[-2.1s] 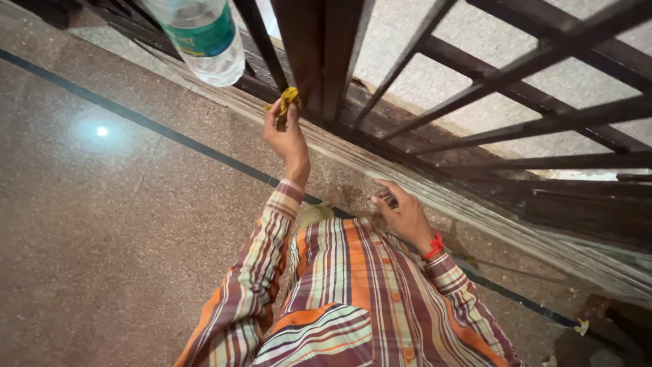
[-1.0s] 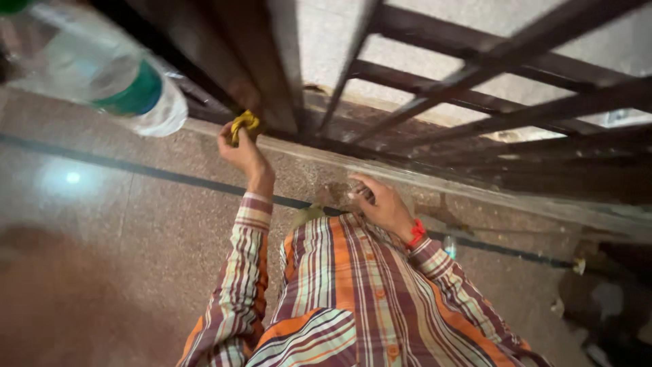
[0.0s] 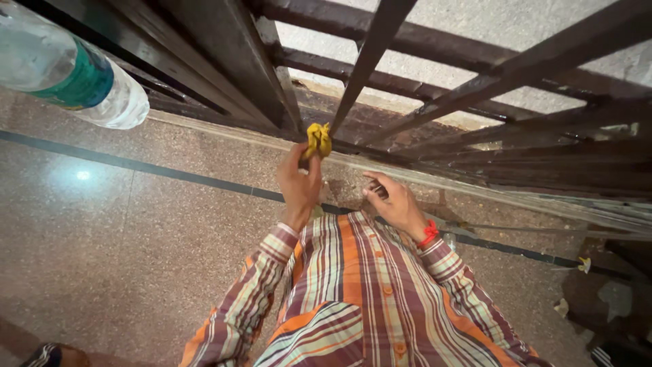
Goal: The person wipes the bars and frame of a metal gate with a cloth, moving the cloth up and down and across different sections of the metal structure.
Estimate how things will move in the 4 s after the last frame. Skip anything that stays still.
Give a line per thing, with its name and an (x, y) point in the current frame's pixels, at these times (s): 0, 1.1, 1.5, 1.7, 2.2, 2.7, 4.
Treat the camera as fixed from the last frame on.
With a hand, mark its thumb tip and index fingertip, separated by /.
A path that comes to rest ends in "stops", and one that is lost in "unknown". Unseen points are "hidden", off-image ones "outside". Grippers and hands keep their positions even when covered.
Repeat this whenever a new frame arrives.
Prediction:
yellow cloth: (319, 140) (344, 122) (348, 121) (337, 134) (335, 106) (259, 51) hidden
left hand: (316, 152)/(311, 141) (349, 148)/(345, 140) (353, 143)/(350, 136) (345, 152)/(338, 143) (334, 126)/(325, 111) (299, 75)/(290, 77) (272, 134)/(263, 106)
right hand: (366, 192)/(365, 173) (396, 132)/(386, 125) (420, 132)/(412, 120) (436, 134)/(424, 125) (433, 117)/(421, 111) (438, 130)/(423, 126) (512, 149)/(490, 143)

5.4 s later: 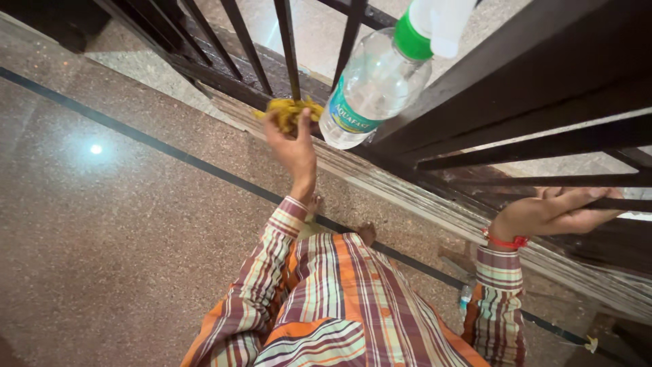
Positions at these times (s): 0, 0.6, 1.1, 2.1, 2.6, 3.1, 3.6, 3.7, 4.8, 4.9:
yellow cloth: (290, 112) (324, 123) (336, 114) (356, 125) (350, 128) (320, 106) (333, 122) (341, 116) (285, 103) (270, 103)
left hand: (305, 114)/(285, 110) (324, 129)/(315, 119) (334, 138)/(335, 109) (370, 142)/(369, 126) (379, 149)/(379, 138) (324, 113)/(324, 111) (336, 134)/(335, 121) (344, 132)/(343, 117) (280, 105)/(281, 92) (268, 111)/(266, 96)
right hand: (598, 192)/(633, 190) (618, 203)/outside (618, 208)/(613, 198) (614, 206)/(641, 204) (618, 206)/(643, 201) (621, 209)/(642, 204) (617, 210)/(648, 211) (619, 210)/(648, 209) (617, 215)/(606, 213) (620, 216)/(617, 212)

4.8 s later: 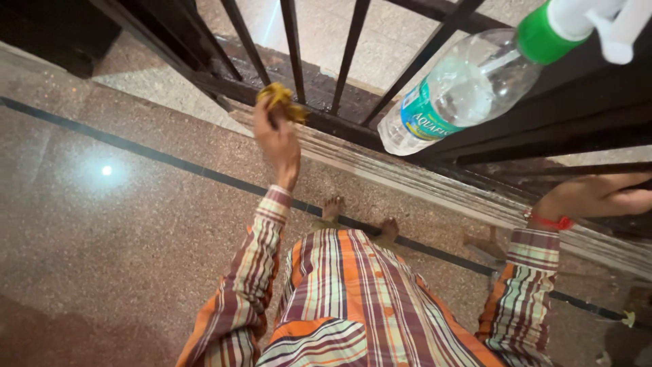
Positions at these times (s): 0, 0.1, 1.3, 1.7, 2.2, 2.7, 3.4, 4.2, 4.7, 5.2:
yellow cloth: (282, 102) (267, 104) hidden (372, 133) (433, 143) (431, 145) (450, 148) (458, 155) (469, 138) (464, 113)
left hand: (278, 104)/(277, 91) (266, 112)/(262, 98) (349, 122)/(335, 108) (377, 136)/(378, 132) (437, 155)/(434, 134) (430, 153)/(429, 136) (452, 162)/(453, 135) (460, 167)/(459, 145) (471, 148)/(471, 119) (465, 124)/(459, 105)
right hand: (643, 177)/(632, 177) (646, 178)/(643, 175) outside (609, 144)/(603, 142) (588, 136)/(581, 135) (589, 136)/(582, 135) (580, 133)/(572, 132) (577, 137)/(570, 138) stops

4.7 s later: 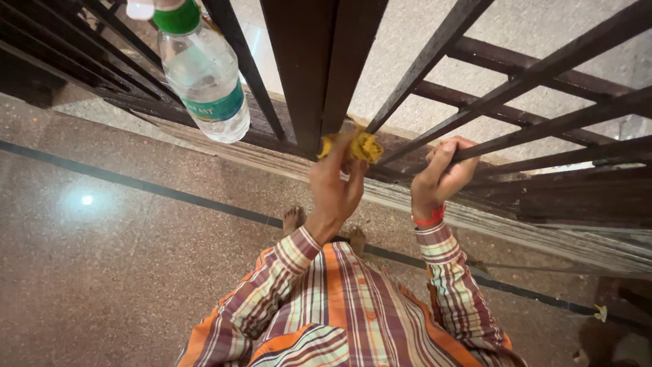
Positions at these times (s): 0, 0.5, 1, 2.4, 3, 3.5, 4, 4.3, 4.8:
yellow cloth: (357, 147) (334, 124) (328, 118) (331, 97) (319, 97) (317, 110) (319, 134) (326, 138) (341, 147)
left hand: (361, 155)/(354, 130) (339, 133)/(327, 116) (337, 117)/(322, 102) (332, 111)/(325, 86) (325, 101)/(311, 83) (319, 121)/(301, 100) (322, 145)/(312, 126) (332, 149)/(325, 136) (337, 157)/(338, 137)

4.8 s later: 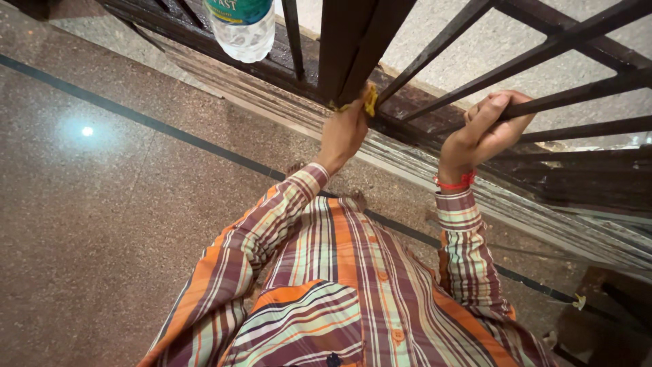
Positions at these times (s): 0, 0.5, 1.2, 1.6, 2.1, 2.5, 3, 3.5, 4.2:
yellow cloth: (368, 100) (379, 133) (403, 137) (437, 144) (429, 123) (428, 139) (437, 140) (464, 149) (450, 141)
left hand: (362, 111)/(365, 88) (371, 140)/(369, 140) (398, 144)/(405, 139) (392, 135)/(392, 117) (407, 120)/(411, 86) (408, 112)/(416, 101) (405, 109)/(413, 101) (381, 81)/(378, 86) (366, 76)/(365, 84)
right hand: (503, 95)/(496, 99) (500, 97)/(493, 98) (420, 151)/(432, 136) (439, 154)/(447, 147) (433, 136)/(443, 121) (425, 144)/(435, 132) (434, 157)/(447, 141) (460, 160)/(475, 147) (444, 145)/(448, 142)

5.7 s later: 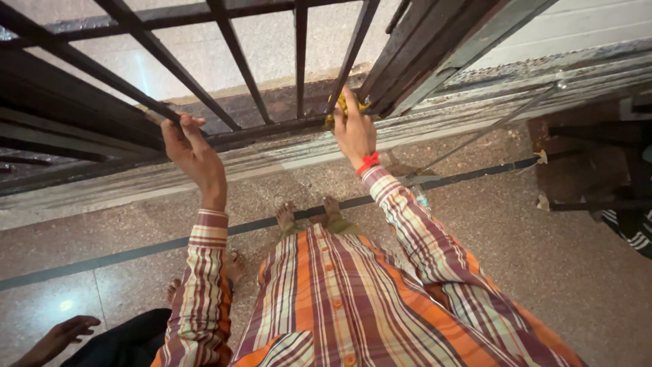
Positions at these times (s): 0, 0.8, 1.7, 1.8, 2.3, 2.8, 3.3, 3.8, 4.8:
yellow cloth: (344, 108) (371, 111) (359, 111) (352, 112) (329, 138) (304, 130) (264, 133) (201, 152) (188, 131)
left hand: (183, 116)/(192, 120) (183, 114)/(191, 117) (183, 114)/(193, 117) (183, 114)/(193, 116) (189, 115)/(196, 114) (194, 117)/(198, 106) (204, 126)/(190, 112) (201, 155)/(187, 153) (190, 146)/(179, 130)
right hand: (338, 106)/(347, 85) (375, 116)/(388, 95) (358, 120)/(366, 108) (352, 123)/(362, 105) (324, 142)/(329, 129) (299, 142)/(308, 118) (276, 141)/(265, 118) (271, 137)/(269, 115) (273, 93)/(274, 91)

